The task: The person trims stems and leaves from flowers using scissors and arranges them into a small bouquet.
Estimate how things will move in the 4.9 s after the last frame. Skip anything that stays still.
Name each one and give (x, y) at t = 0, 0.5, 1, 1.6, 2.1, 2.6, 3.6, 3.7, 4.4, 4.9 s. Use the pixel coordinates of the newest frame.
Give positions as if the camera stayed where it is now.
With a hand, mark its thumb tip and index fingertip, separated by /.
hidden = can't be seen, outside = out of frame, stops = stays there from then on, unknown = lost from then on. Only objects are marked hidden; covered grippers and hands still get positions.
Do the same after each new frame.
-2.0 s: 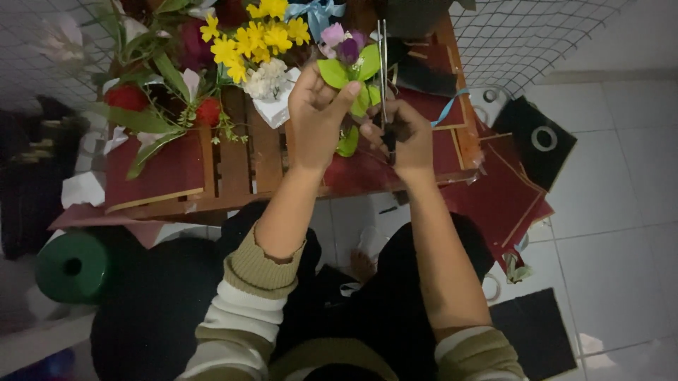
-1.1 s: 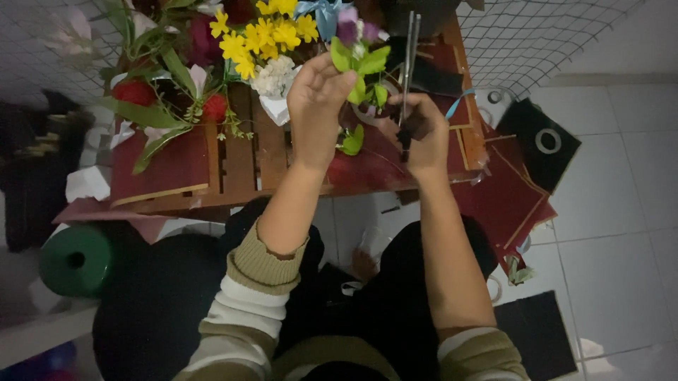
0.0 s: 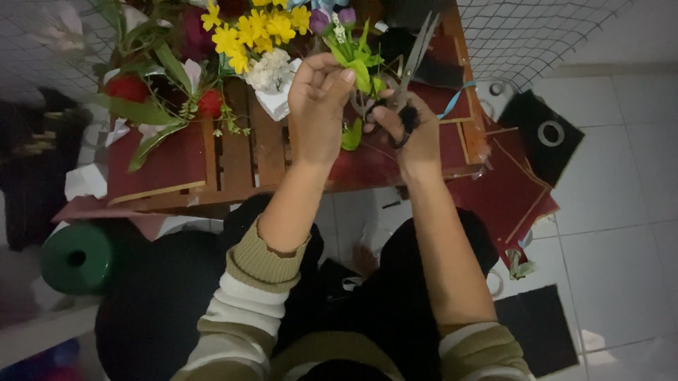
black-handled metal scissors: (405, 83) (398, 84) (406, 82) (400, 87) (426, 86) (401, 84) (399, 85) stops
purple flower sprig with green leaves: (350, 47) (353, 48) (364, 44) (355, 49) (348, 43) (366, 47) (376, 53) (376, 53) (372, 52) (377, 54)
left hand: (347, 77)/(339, 63) (352, 78)/(343, 62) (354, 80)/(352, 55) (354, 81)/(350, 59) (340, 76)/(344, 63) (346, 77)/(361, 74) (352, 79)/(361, 80) stops
right hand: (378, 112)/(384, 97) (368, 124)/(376, 99) (376, 120)/(385, 99) (368, 129)/(379, 109) (398, 113)/(408, 96) (393, 118)/(403, 84) (418, 126)/(420, 88) (419, 123)/(419, 88) (416, 127)/(416, 91) (415, 132)/(415, 91)

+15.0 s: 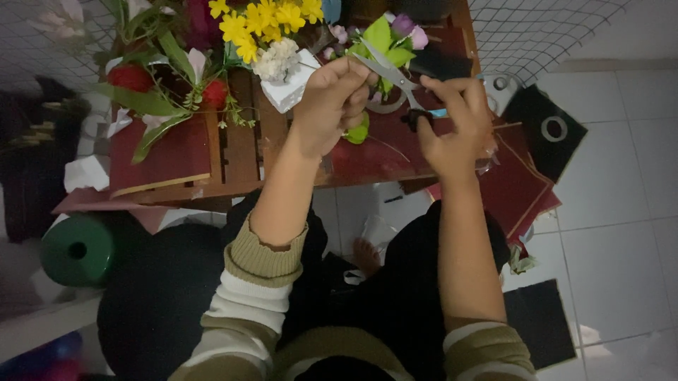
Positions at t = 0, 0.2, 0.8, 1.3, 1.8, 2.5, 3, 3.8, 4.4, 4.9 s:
black-handled metal scissors: (403, 83) (402, 81) (405, 80) (448, 67) (413, 82) (401, 98) (412, 83) (400, 88) (402, 87) (406, 82)
purple flower sprig with green leaves: (388, 44) (387, 43) (389, 45) (369, 27) (363, 27) (350, 24) (335, 21) (363, 32) (365, 35) (366, 40)
left hand: (362, 71)/(368, 79) (360, 73)/(368, 78) (362, 72)/(368, 78) (338, 46)/(357, 61) (339, 52)/(350, 61) (339, 61)/(358, 47) (345, 62)/(342, 66) (352, 75)/(359, 65) (360, 72)/(364, 68) (358, 74)/(359, 75)
right hand: (423, 119)/(423, 81) (420, 119)/(422, 80) (423, 110)/(422, 80) (448, 105)/(459, 68) (436, 125)/(433, 84) (427, 135)/(415, 102) (433, 132)/(429, 89) (418, 126)/(418, 86) (423, 122)/(421, 86) (426, 122)/(425, 82)

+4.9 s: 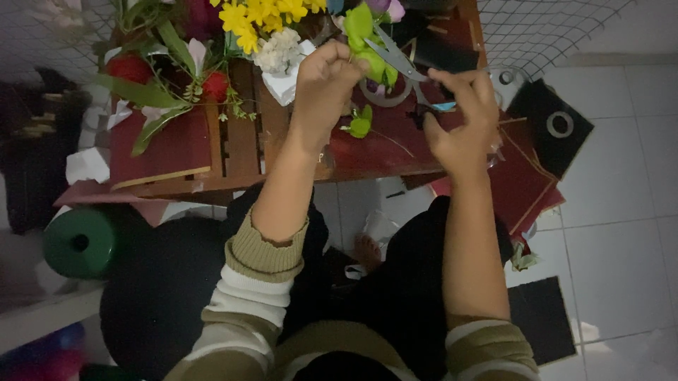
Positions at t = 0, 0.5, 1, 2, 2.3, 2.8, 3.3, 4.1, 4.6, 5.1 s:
black-handled metal scissors: (411, 74) (410, 78) (407, 80) (406, 81) (406, 78) (402, 87) (403, 88) (404, 87) (415, 84) (401, 90)
purple flower sprig with green leaves: (370, 30) (349, 23) (357, 20) (369, 22) (369, 23) (374, 29) (378, 36) stops
left hand: (361, 66)/(362, 66) (346, 54)/(346, 57) (351, 57)/(350, 65) (356, 68)/(358, 67) (355, 70)/(359, 69) (360, 68)/(359, 76) (361, 78)/(363, 77) stops
right hand: (431, 116)/(430, 75) (433, 125)/(431, 84) (432, 120)/(426, 82) (427, 120)/(423, 81) (422, 120)/(423, 79) (422, 121)/(424, 81) (415, 124)/(425, 88) (422, 125)/(424, 87) (396, 119)/(424, 83) (417, 127)/(418, 90)

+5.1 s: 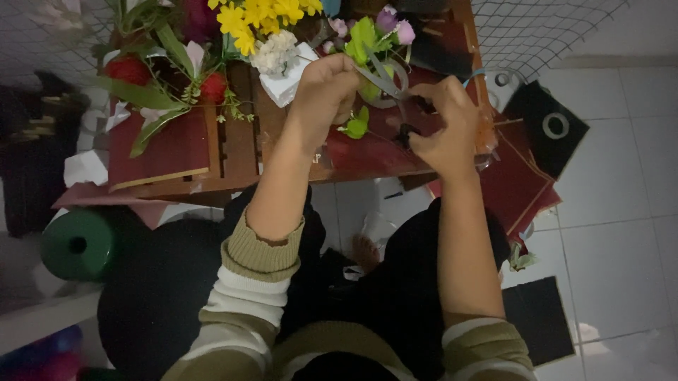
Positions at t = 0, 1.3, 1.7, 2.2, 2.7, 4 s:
black-handled metal scissors: (396, 93) (395, 93) (395, 95) (396, 95) (396, 95) (461, 46)
purple flower sprig with green leaves: (373, 39) (368, 39) (372, 39) (370, 38) (373, 40) (408, 9)
left hand: (355, 81)/(355, 81) (352, 76)/(352, 80) (352, 79)/(355, 79) (352, 78)/(354, 80) (354, 81)/(358, 83) (390, 42)/(408, 42)
right hand: (412, 129)/(412, 93) (414, 131)/(412, 98) (412, 133)/(413, 98) (411, 130)/(413, 99) (415, 132)/(412, 97) (424, 61)/(449, 32)

